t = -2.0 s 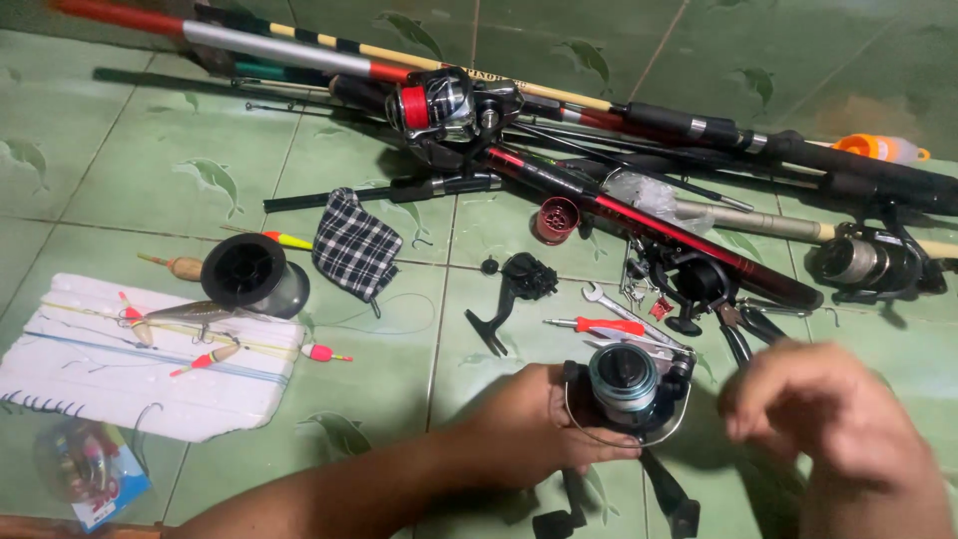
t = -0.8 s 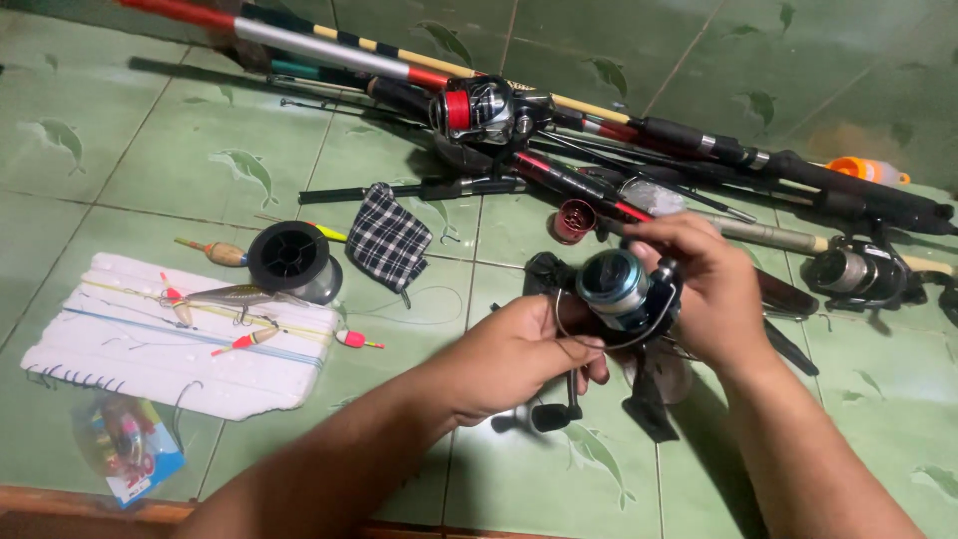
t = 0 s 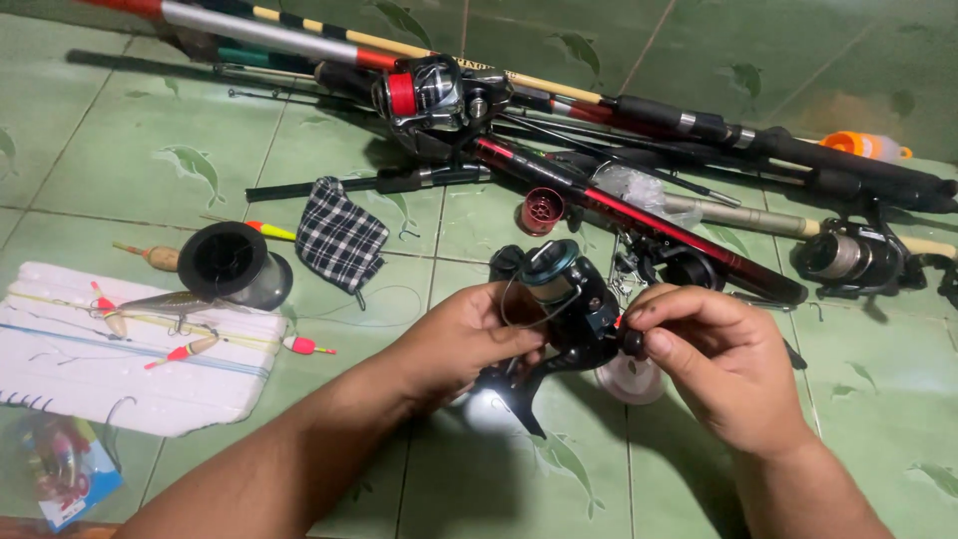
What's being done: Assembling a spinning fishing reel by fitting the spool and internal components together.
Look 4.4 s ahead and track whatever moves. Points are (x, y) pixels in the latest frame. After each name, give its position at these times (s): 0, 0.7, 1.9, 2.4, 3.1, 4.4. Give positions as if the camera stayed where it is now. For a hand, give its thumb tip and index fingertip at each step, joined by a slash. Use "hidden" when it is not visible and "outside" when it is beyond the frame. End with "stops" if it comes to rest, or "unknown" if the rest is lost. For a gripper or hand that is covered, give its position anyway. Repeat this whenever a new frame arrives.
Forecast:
small black handle screw cap: (632, 341) (621, 322) hidden hidden hidden hidden
left hand: (531, 343)/(547, 311) (538, 338)/(549, 315) (536, 334)/(547, 320) (544, 342)/(553, 326) stops
right hand: (651, 343)/(641, 329) (635, 330)/(628, 315) (618, 348)/(624, 320) (607, 342)/(632, 349) (627, 347)/(625, 335) (618, 365)/(622, 330)

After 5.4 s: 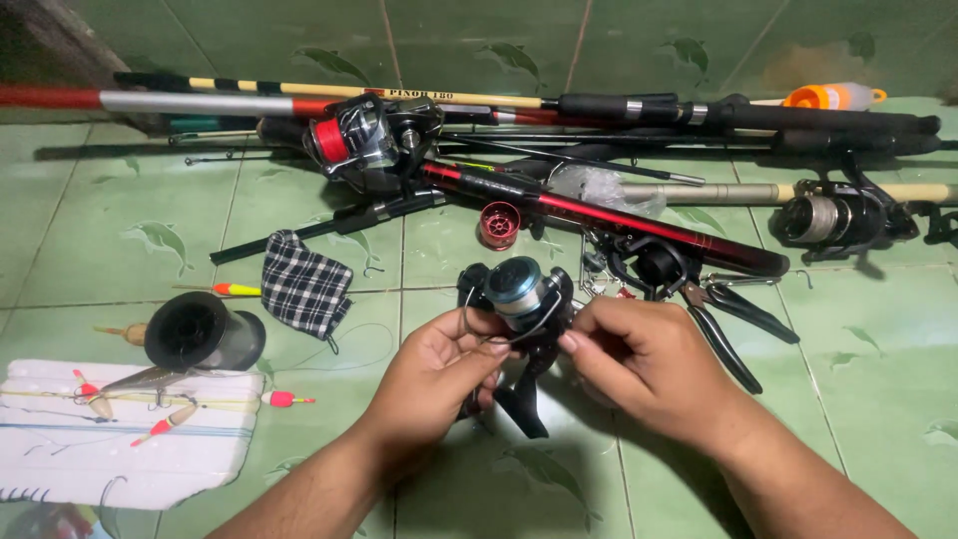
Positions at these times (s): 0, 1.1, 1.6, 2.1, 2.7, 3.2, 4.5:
black spinning reel with blue spool: (527, 308) (524, 304) (521, 304) (521, 302) (520, 304) (521, 304) (487, 278)
left hand: (500, 350)/(510, 337) (495, 345)/(498, 331) (495, 344)/(498, 332) (494, 344)/(497, 332) (494, 347)/(498, 331) (495, 344)/(500, 333) (469, 323)/(473, 311)
right hand: (570, 342)/(583, 361) (565, 359)/(571, 339) (560, 359)/(565, 330) (566, 359)/(569, 334) (568, 350)/(562, 327) (570, 350)/(558, 326) (624, 299)/(559, 314)

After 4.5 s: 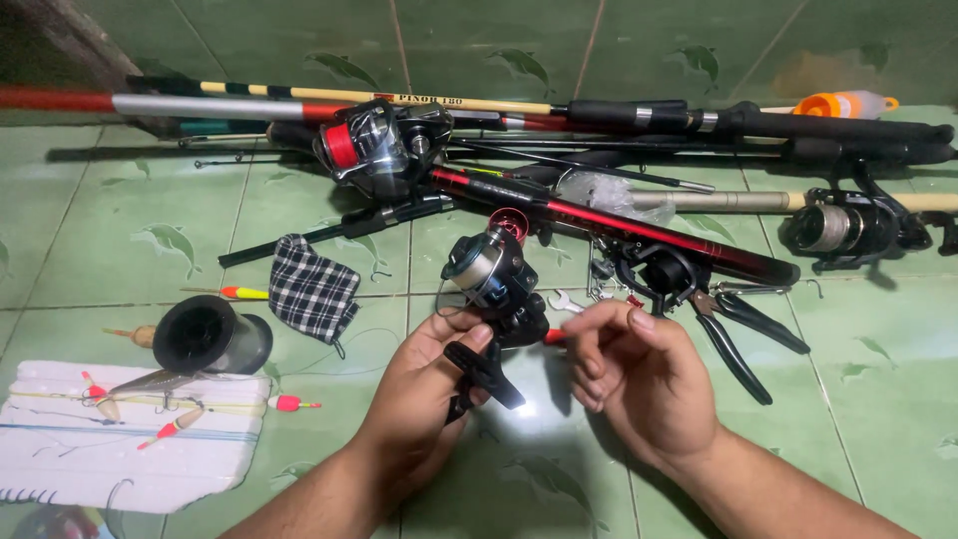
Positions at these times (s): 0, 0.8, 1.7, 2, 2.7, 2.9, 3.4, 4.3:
black spinning reel with blue spool: (497, 289) (498, 296) (528, 315) (523, 309) (525, 316) (517, 312) (516, 313) (537, 339)
left hand: (479, 334)/(483, 322) (482, 340)/(493, 319) (503, 360)/(506, 346) (497, 351)/(499, 341) (502, 358)/(499, 348) (495, 353)/(497, 344) (496, 353)/(498, 343) (497, 367)/(495, 350)
right hand: (635, 313)/(569, 327) (616, 323)/(583, 364) (566, 347)/(573, 350) (561, 351)/(553, 327) (561, 351)/(564, 344) (561, 357)/(553, 333) (560, 356)/(552, 331) (571, 367)/(549, 336)

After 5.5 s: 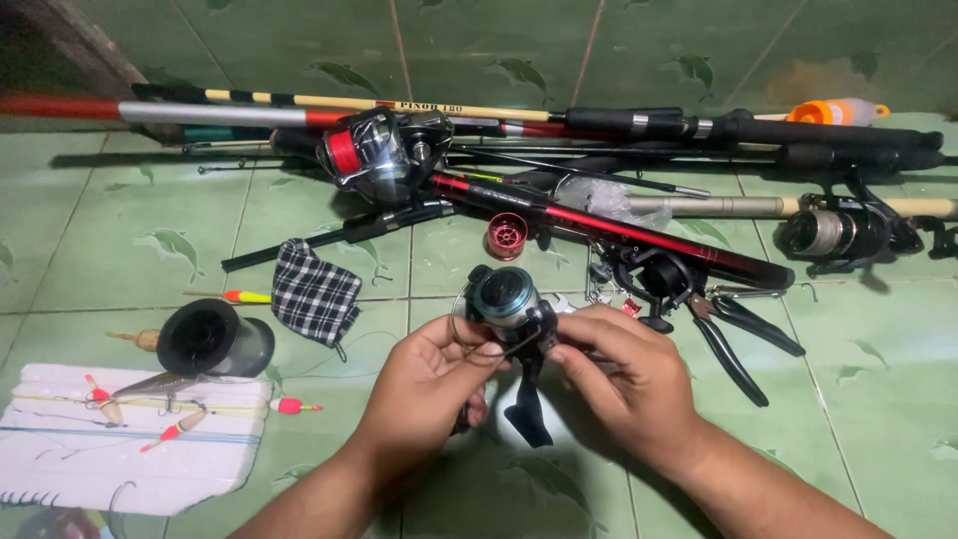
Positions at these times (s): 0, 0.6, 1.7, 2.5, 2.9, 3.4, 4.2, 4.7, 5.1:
black spinning reel with blue spool: (515, 316) (511, 317) (516, 319) (479, 287) (525, 281) (552, 255) (558, 297) (598, 270) (642, 260)
left hand: (495, 355)/(496, 347) (491, 360)/(485, 351) (497, 362)/(493, 351) (466, 336)/(461, 321) (502, 377)/(483, 299) (503, 382)/(494, 385) (451, 317)/(451, 296) (510, 391)/(525, 354) (555, 496)/(515, 454)
right hand: (554, 358)/(546, 327) (549, 356)/(546, 342) (549, 358)/(543, 344) (530, 428)/(500, 344) (587, 336)/(567, 364) (589, 346)/(576, 353) (594, 370)/(624, 421) (631, 344)/(621, 399) (692, 336)/(683, 393)

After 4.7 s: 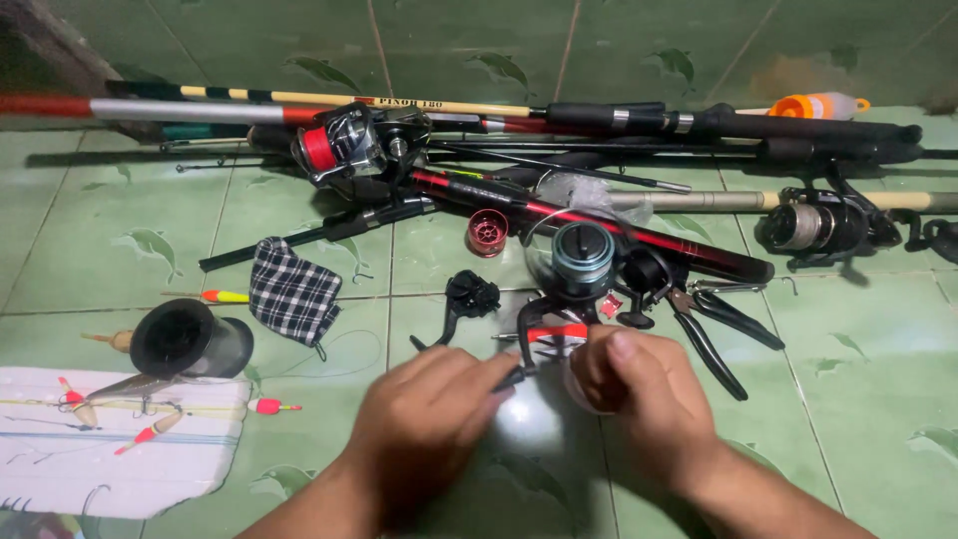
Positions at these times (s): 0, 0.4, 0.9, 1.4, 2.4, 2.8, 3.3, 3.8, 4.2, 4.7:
black spinning reel with blue spool: (582, 269) (625, 259) (621, 255) (586, 265) (654, 240) (620, 261) (595, 273) (577, 278) (585, 278) (543, 303)
left hand: (497, 391)/(511, 353) (541, 494)/(501, 452) (489, 399)/(470, 378) (500, 388)/(477, 326) (540, 517)/(521, 515) (501, 429)/(477, 415) (529, 422)/(503, 357) (482, 349)/(465, 292) (476, 352)/(472, 321) (430, 317)/(424, 294)
right hand: (615, 342)/(607, 397) (674, 333)/(666, 390) (664, 338)/(659, 392) (624, 354)/(621, 402) (687, 329)/(679, 385) (664, 345)/(661, 395) (636, 366)/(639, 413) (612, 374)/(623, 416) (625, 378)/(638, 421) (574, 405)/(582, 448)

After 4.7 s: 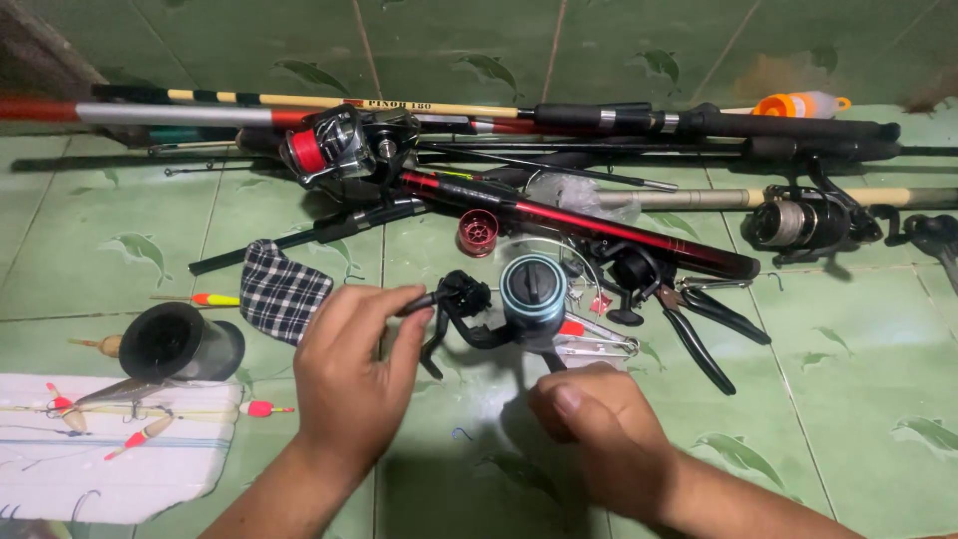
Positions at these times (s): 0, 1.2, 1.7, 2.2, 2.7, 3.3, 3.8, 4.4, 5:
black spinning reel with blue spool: (534, 299) (554, 290) (589, 272) (580, 273) (617, 252) (565, 279) (548, 296) (546, 302) (599, 265)
left hand: (422, 315)/(417, 291) (429, 312)/(424, 288) (480, 357)/(481, 338) (486, 375)/(481, 353) (533, 522)/(492, 484) (491, 396)/(458, 323) (462, 371)/(469, 343) (434, 330)/(426, 312) (496, 420)/(477, 387)
right hand: (565, 400)/(574, 442) (587, 400)/(605, 446) (618, 374)/(632, 419) (598, 362)/(609, 411) (648, 348)/(656, 397) (598, 376)/(619, 421) (587, 397)/(607, 430) (578, 408)/(615, 439) (627, 368)/(636, 415)

